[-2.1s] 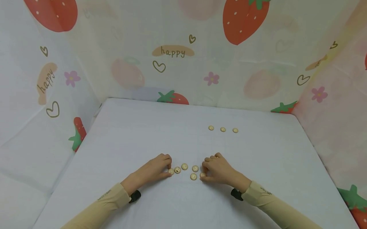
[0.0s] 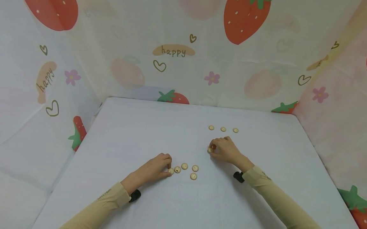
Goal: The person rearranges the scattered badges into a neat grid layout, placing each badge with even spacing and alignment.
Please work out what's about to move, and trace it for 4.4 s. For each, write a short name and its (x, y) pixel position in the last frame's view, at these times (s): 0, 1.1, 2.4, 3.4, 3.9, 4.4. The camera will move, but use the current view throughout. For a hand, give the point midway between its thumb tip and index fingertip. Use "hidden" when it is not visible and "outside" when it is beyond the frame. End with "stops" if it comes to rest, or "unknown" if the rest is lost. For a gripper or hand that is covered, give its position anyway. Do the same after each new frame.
round gold badge: (210, 150) (211, 139) (212, 135) stops
right hand: (206, 148) (207, 137) (209, 134) (209, 135) (209, 136) (207, 140)

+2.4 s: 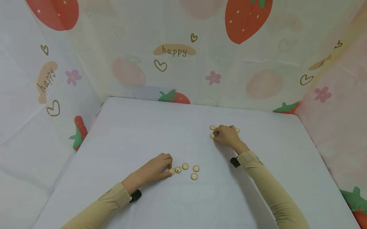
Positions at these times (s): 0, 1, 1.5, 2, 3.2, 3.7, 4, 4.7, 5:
right hand: (210, 134) (210, 135) (210, 136) (208, 140) (195, 161) (192, 171) (191, 174) stops

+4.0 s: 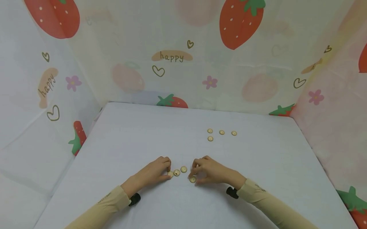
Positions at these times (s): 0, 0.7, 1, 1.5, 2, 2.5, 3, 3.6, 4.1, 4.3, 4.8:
round gold badge: (193, 179) (193, 179) (192, 180) (192, 180) (192, 178) (194, 172) (200, 165) (207, 159) (211, 154) (213, 152) (217, 150)
right hand: (190, 176) (190, 176) (189, 176) (188, 176) (189, 174) (192, 169) (197, 161) (204, 156) (207, 152) (209, 150) (213, 147)

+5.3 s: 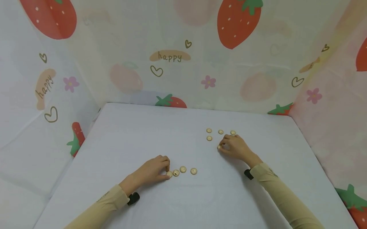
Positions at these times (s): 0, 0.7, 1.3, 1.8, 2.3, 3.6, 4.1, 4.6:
round gold badge: (220, 148) (221, 143) (222, 140) stops
right hand: (215, 145) (217, 141) (217, 138) (216, 138) (216, 138) (210, 140) (204, 145) (199, 151)

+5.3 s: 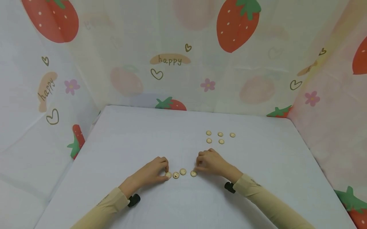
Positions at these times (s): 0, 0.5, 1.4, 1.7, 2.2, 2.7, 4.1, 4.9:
round gold badge: (193, 174) (193, 174) (194, 174) (194, 173) (198, 171) (203, 167) (222, 159) (231, 154)
right hand: (194, 165) (192, 168) (191, 170) (192, 169) (195, 166) (200, 164) (218, 155) (225, 151)

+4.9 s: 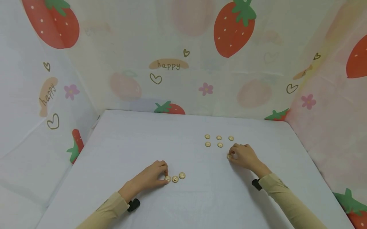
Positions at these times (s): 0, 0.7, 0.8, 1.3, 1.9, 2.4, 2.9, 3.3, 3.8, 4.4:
round gold badge: (229, 157) (233, 152) (233, 151) (232, 148) (233, 146) (233, 146) (232, 146) (232, 145) (232, 145) hidden
right hand: (224, 153) (227, 149) (228, 148) (227, 145) (226, 144) (227, 144) (226, 144) (226, 142) (221, 144) (210, 147)

